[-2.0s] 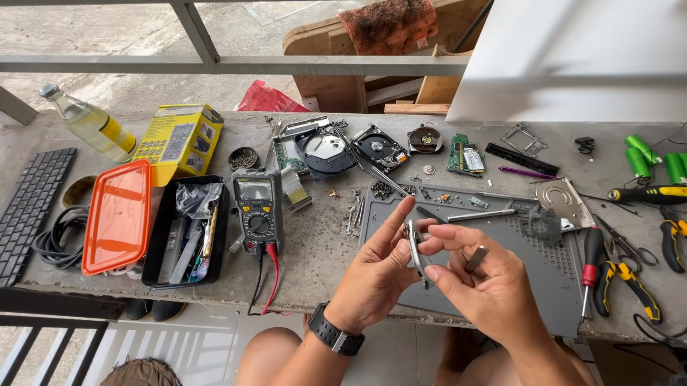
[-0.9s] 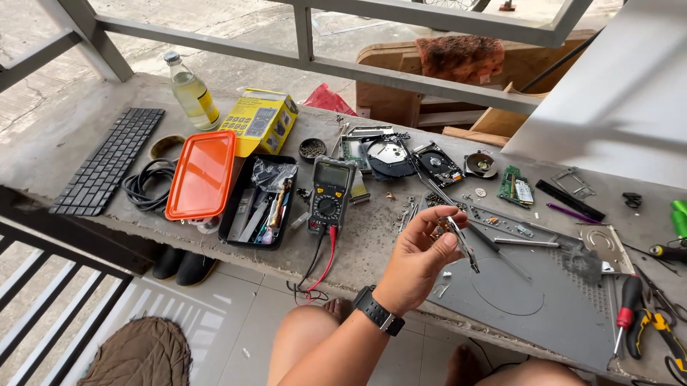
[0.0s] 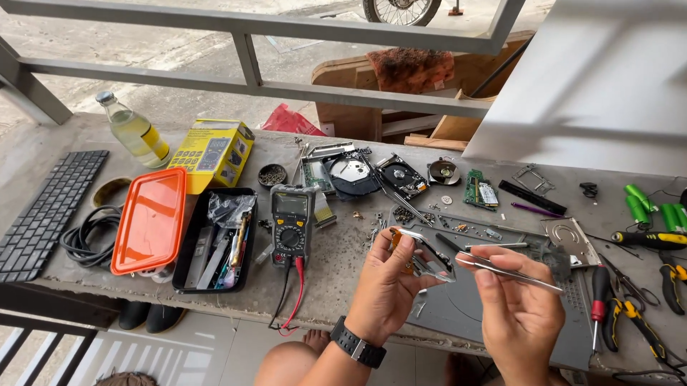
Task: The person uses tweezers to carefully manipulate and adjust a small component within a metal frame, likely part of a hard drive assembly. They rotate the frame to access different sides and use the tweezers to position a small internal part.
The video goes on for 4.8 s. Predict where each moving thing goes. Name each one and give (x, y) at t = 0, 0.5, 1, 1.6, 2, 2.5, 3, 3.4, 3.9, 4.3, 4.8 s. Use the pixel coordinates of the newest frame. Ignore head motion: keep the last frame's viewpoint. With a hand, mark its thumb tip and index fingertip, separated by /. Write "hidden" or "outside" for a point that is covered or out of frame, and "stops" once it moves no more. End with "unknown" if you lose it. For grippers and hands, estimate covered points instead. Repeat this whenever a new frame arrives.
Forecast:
metal drive frame with spindle motor: (421, 254) (429, 258) (426, 258) (421, 256) (423, 264) (426, 274) (429, 283) (427, 291) (427, 285) stops
slotted metal cover plate: (429, 258) (438, 262) (434, 262) (423, 258) (425, 265) (431, 274) (440, 277) (440, 280) (437, 277) (440, 276) (435, 276)
metal tweezers: (510, 273) (506, 277) (482, 283) (478, 288) (495, 284) (490, 324) (446, 310) (436, 327) (439, 317) (441, 315) (443, 306)
left hand: (409, 239)/(405, 241) (420, 241)/(412, 243) (419, 244)/(408, 241) (438, 259)/(412, 248) (449, 269)/(422, 254) (453, 282)/(427, 245) (461, 314)/(432, 258) (452, 310)/(430, 268) (454, 305)/(429, 259) (456, 287)/(433, 256) (444, 288)/(429, 245)
right hand: (486, 275)/(494, 265) (485, 275)/(490, 265) (466, 277)/(468, 268) (459, 276)/(463, 272) (469, 283)/(474, 269) (469, 310)/(475, 307) (452, 326)/(459, 322) (450, 356)/(446, 335) (454, 332)/(448, 315) (453, 336)/(445, 316) (446, 326)/(449, 319)

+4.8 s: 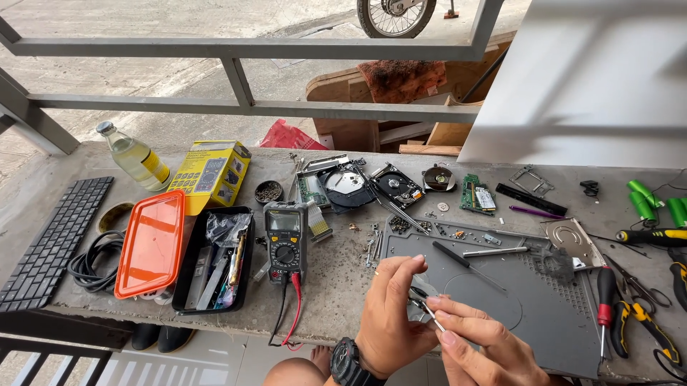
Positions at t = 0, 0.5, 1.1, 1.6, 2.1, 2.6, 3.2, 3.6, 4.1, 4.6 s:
metal drive frame with spindle motor: (422, 300) (423, 293) (413, 280) (417, 273) (416, 274) (419, 272) (419, 268) (435, 272) (378, 257) (286, 259)
slotted metal cover plate: (428, 292) (429, 289) (424, 280) (433, 275) (432, 278) (438, 271) (438, 268) (477, 251) (491, 262) (382, 278)
metal tweezers: (437, 323) (449, 312) (493, 305) (476, 295) (474, 292) (473, 285) (473, 284) (492, 271) (533, 274) hidden
left hand: (439, 302)/(421, 259) (448, 313)/(416, 246) (422, 285)/(412, 226) (434, 285)/(419, 232) (427, 287)/(414, 229) (421, 281)/(417, 234) (413, 278)/(414, 232) (423, 284)/(425, 234) (345, 238)/(389, 224) (248, 246)/(300, 216)
right hand: (442, 343)/(443, 336) (453, 330)/(459, 322) (458, 301)/(448, 287) (439, 298)/(434, 269) (428, 316)/(433, 274) (435, 308)/(440, 255) (431, 310)/(444, 255) (475, 285)/(464, 240) (500, 292)/(499, 248) (393, 305)/(393, 265)

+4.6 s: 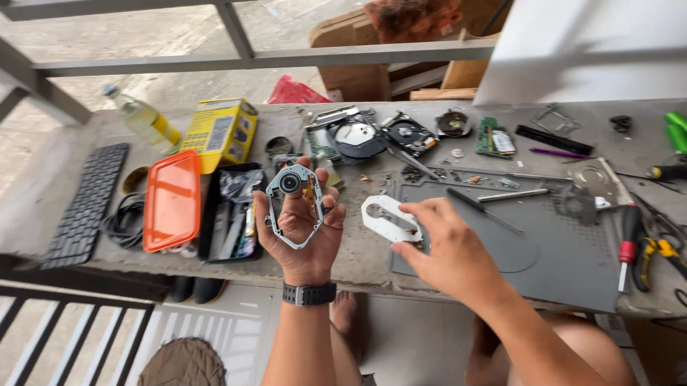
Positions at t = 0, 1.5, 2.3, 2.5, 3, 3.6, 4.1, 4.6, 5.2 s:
metal drive frame with spindle motor: (294, 206) (449, 240) (441, 232) (446, 229) (440, 221) (443, 208) (449, 213) (438, 202) (443, 203)
slotted metal cover plate: (390, 219) (342, 230) stops
metal tweezers: hidden (529, 222) (507, 216) (509, 214) (508, 225) (516, 226) (521, 218) (514, 226) (522, 225)
left hand: (255, 195)/(305, 162) (426, 214)/(478, 208) (416, 201)/(467, 203) (415, 201)/(468, 203) (406, 198)/(457, 198) (406, 196)/(463, 207) (412, 198)/(466, 203) (396, 194)/(459, 218) (441, 213)/(454, 207)
right hand: (402, 247)/(401, 209) (498, 215)/(488, 214) (482, 206)/(469, 208) (483, 207)/(472, 207) (478, 221)/(467, 211) (485, 214)/(475, 207) (490, 211)/(481, 207) (476, 218)/(471, 219) (478, 217)/(474, 214)

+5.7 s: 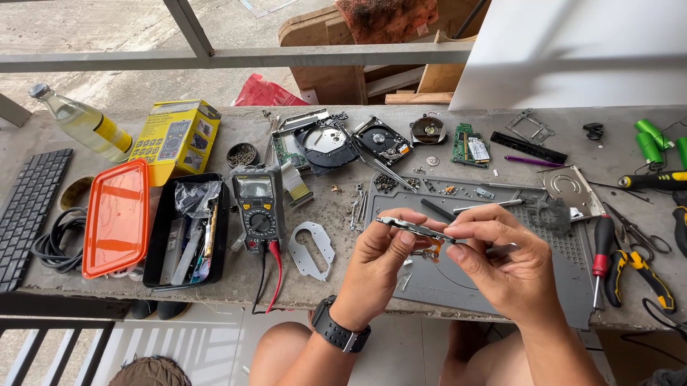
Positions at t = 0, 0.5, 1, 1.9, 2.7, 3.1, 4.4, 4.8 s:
metal drive frame with spindle motor: (419, 229) (419, 252) (407, 249) (419, 220) (402, 204) stops
metal tweezers: (500, 250) (501, 251) (494, 258) (499, 252) (495, 241) (479, 251) (487, 241) (504, 230)
left hand: (412, 235)/(424, 223) (413, 241)/(420, 197) (423, 242)/(414, 184) (432, 240)/(435, 224) (418, 226)/(419, 227) (421, 228)/(418, 229) (421, 233)/(432, 221) (418, 230)/(432, 216)
right hand: (451, 249)/(449, 237) (451, 250)/(450, 236) (444, 252)/(446, 241) (452, 242)/(453, 234) (469, 240)/(480, 229) (452, 245)/(458, 242) (456, 237)/(469, 236) (475, 230)/(491, 220)

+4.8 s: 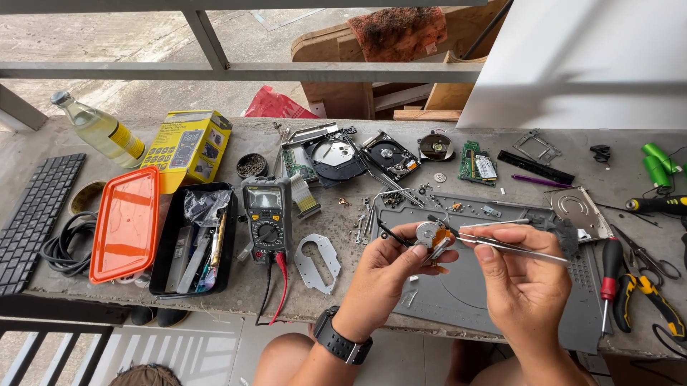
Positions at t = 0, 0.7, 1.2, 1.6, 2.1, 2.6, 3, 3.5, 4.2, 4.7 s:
metal tweezers: (513, 249) (519, 251) (513, 254) (473, 260) (474, 258) (490, 256) (491, 251) (515, 265) (475, 268) (464, 272)
left hand: (426, 245)/(440, 232) (409, 245)/(427, 238) (414, 243)/(431, 232) (424, 244)/(434, 216) (427, 252)/(438, 216) (404, 237)/(435, 226) (402, 232)/(430, 229) (402, 226)/(420, 233) (409, 232)/(431, 230) (411, 238)/(412, 244)
right hand: (483, 248)/(499, 238) (506, 253)/(476, 251) (491, 248)/(471, 247) (426, 260)/(451, 226) (434, 257)/(456, 219) (458, 252)/(458, 226) (458, 245)/(458, 220) (512, 261)/(486, 252) (451, 265)/(457, 259) (443, 268)/(450, 269)

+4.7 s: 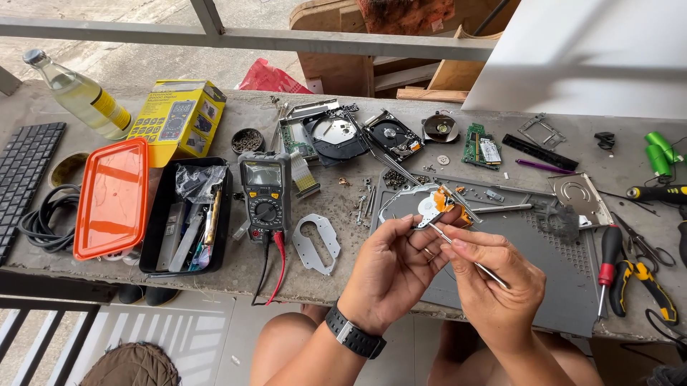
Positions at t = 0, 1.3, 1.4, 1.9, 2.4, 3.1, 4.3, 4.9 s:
metal drive frame with spindle motor: (419, 209) (453, 238) (449, 238) (454, 239) (456, 237) (448, 233) (456, 230) (469, 221)
metal tweezers: (469, 255) (532, 251) (532, 254) (534, 253) (539, 255) (534, 265) (543, 274) (513, 249)
left hand: (414, 221)/(416, 226) (420, 237)/(433, 219) (413, 243)/(422, 222) (431, 234)/(420, 205) (438, 232)/(420, 207) (433, 230)/(418, 210) (442, 236)/(433, 222) (462, 249)/(451, 239)
right hand: (448, 251)/(455, 251) (500, 239)/(490, 214) (492, 241)/(480, 226) (496, 236)/(483, 227) (507, 237)/(487, 227) (494, 247)/(480, 231) (498, 242)/(493, 233) (510, 215)/(499, 217)

